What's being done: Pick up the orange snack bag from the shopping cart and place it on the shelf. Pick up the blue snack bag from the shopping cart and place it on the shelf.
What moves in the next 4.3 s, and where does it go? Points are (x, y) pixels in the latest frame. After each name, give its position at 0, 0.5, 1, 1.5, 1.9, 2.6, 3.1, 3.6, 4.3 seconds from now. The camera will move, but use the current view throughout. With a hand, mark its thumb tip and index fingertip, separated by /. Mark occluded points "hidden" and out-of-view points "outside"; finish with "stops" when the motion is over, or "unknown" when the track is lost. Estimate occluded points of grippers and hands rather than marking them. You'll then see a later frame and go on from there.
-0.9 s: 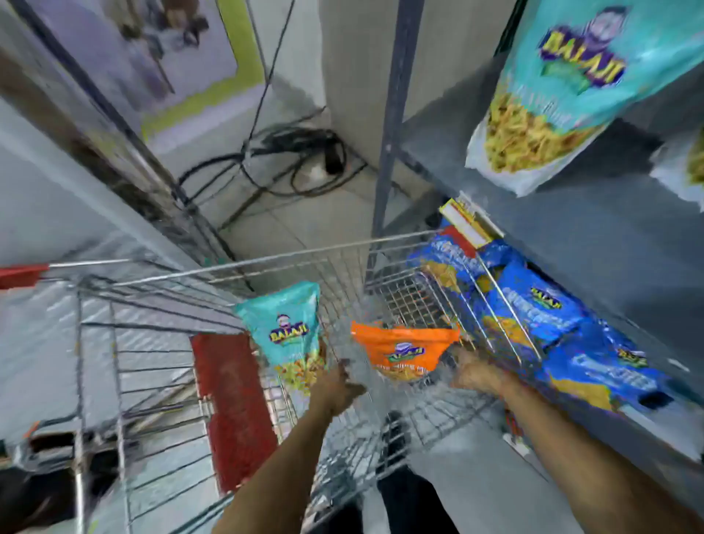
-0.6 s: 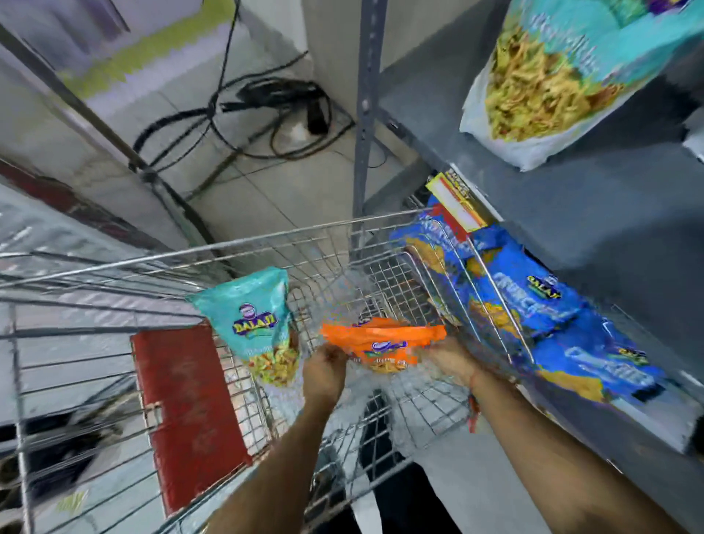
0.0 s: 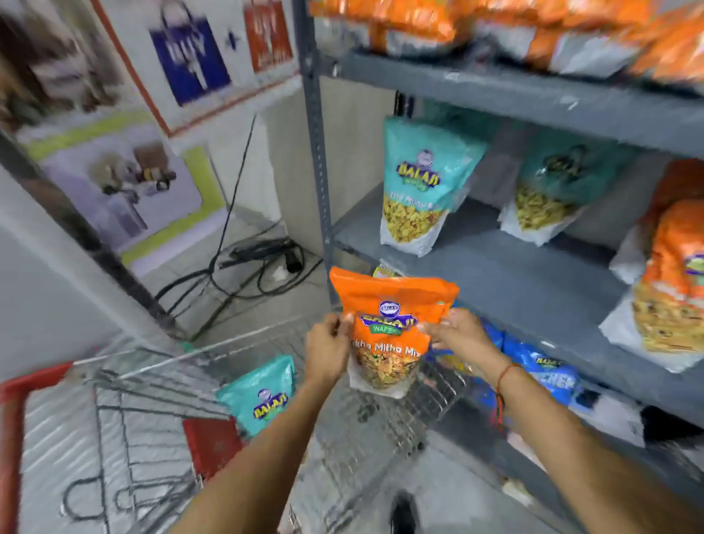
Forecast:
orange Balaji Tikha Mitha Mix snack bag: (388, 333) (530, 180) (686, 249) outside outside outside stops
teal-blue Balaji Khatta Mitha Mix snack bag: (266, 403) (266, 403) (266, 403) (266, 403) (266, 403) (266, 403) (266, 403) (266, 403) (288, 389)
left hand: (351, 314)/(350, 336) (470, 95)/(458, 140) (661, 165)/(631, 204) outside outside outside (310, 295)/(303, 296) (262, 437)/(262, 443) (269, 416)/(273, 418)
right hand: (418, 327)/(418, 326) (640, 134)/(631, 141) outside outside outside outside (389, 309)/(389, 297) (300, 400)/(303, 391) (323, 393)/(319, 396)

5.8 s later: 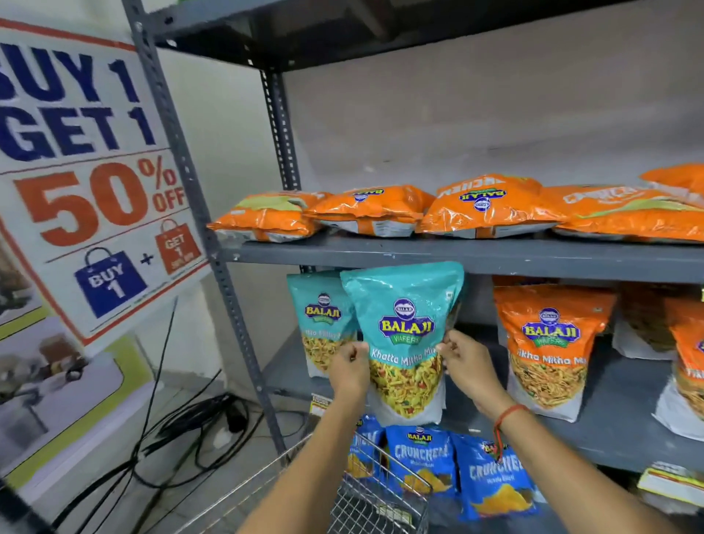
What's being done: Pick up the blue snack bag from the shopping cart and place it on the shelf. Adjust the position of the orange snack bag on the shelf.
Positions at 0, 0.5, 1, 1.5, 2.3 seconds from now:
teal-blue Balaji Khatta Mitha Mix snack bag: (405, 341) (430, 336) (434, 334) (432, 337) (437, 333)
left hand: (363, 343)/(365, 359) (396, 338)/(401, 344) (432, 377)/(411, 354) (429, 380)/(400, 353) (695, 440)/(650, 392)
right hand: (440, 346)/(442, 354) (458, 347)/(462, 353) (438, 393)/(444, 365) (432, 389)/(453, 361) outside

